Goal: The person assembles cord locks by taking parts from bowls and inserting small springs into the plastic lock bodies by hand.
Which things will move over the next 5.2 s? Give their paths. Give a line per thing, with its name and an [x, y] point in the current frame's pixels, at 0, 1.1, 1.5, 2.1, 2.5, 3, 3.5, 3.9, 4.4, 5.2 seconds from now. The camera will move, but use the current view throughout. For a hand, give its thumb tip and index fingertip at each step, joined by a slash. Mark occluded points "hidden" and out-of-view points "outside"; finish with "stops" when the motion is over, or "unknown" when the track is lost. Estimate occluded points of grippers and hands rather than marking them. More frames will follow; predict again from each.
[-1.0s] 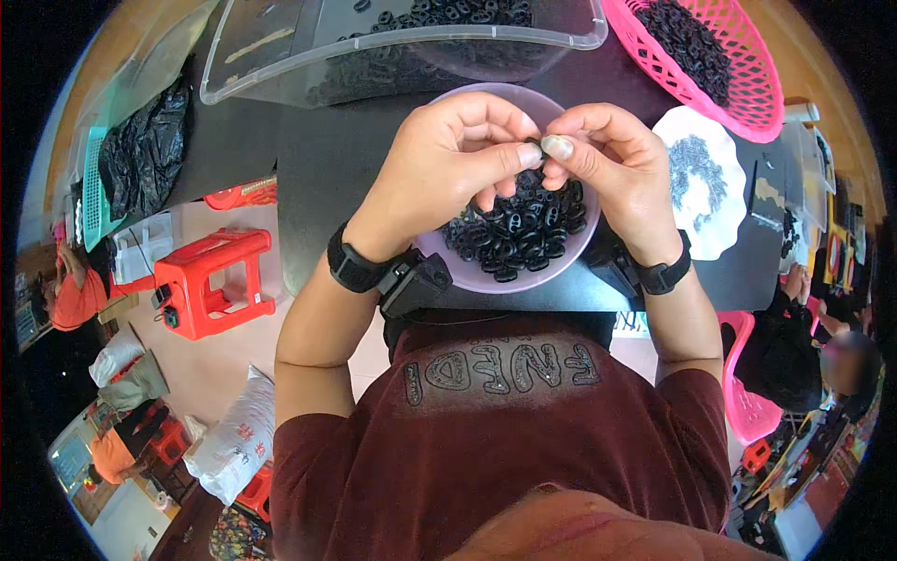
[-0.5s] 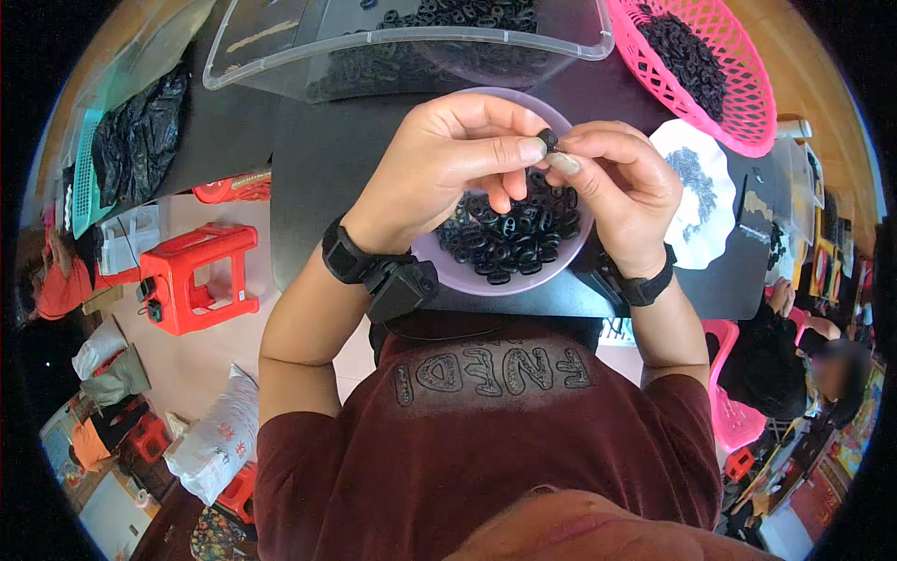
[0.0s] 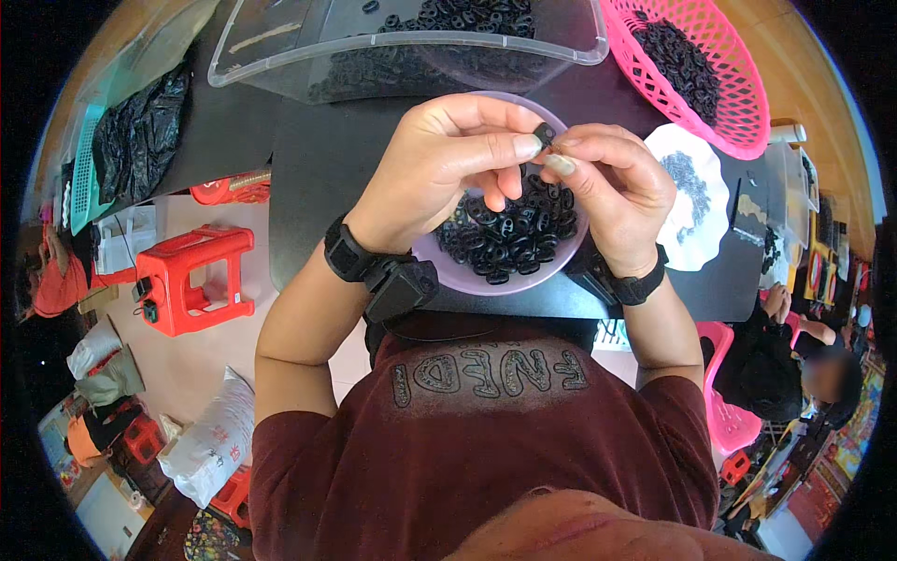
black plastic cord lock: [544, 135] [549, 133] [548, 133] [543, 127] [541, 134] [542, 136] [543, 141] [541, 138] [546, 145] [529, 125]
left hand: [525, 139]/[538, 131] [530, 141]/[541, 125] [528, 144]/[537, 127] [526, 137]/[533, 116] [521, 133]/[534, 113] [525, 142]/[537, 124] [529, 141]/[530, 124] [533, 146]/[544, 118] [536, 154]/[549, 126] [517, 131]/[528, 105]
right hand: [559, 165]/[565, 147] [554, 165]/[563, 148] [557, 161]/[561, 144] [556, 161]/[559, 137] [566, 155]/[566, 137] [562, 152]/[560, 133] [563, 154]/[562, 126] [564, 158]/[563, 138] [564, 164]/[567, 145] [564, 149]/[551, 129]

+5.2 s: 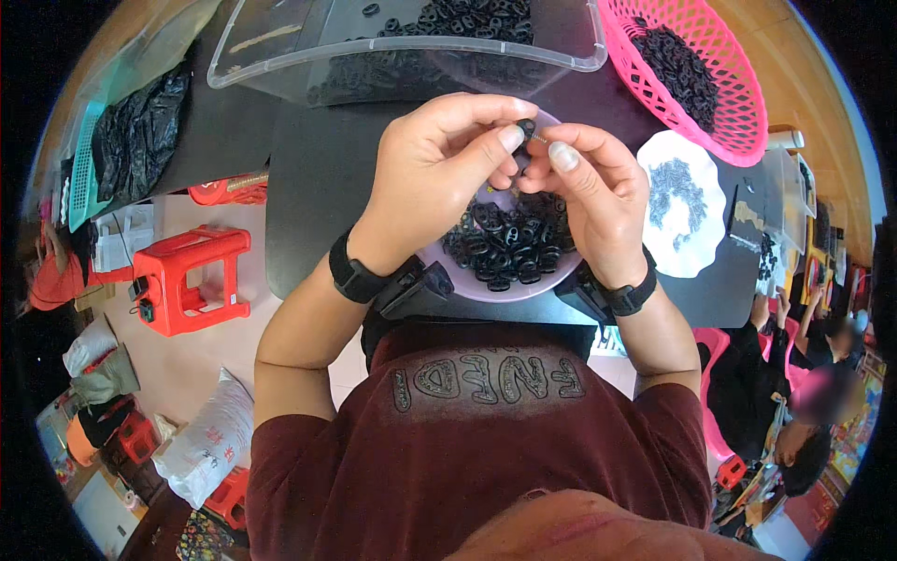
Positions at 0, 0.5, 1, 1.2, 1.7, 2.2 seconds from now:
black plastic cord lock: [524, 130] [522, 145] [554, 137] [550, 131] [569, 128] [584, 126]
black plastic cord lock part: hidden hidden [496, 179] [493, 177] [541, 162] [567, 148]
left hand: [512, 137]/[524, 111] [507, 140]/[519, 122] [487, 184]/[498, 166] [482, 182]/[490, 165] [520, 181]/[511, 175] [555, 155]/[561, 152]
right hand: [559, 156]/[547, 135] [543, 160]/[531, 135] [560, 148]/[548, 125] [555, 143]/[545, 119] [580, 143]/[575, 125] [600, 128]/[589, 112]

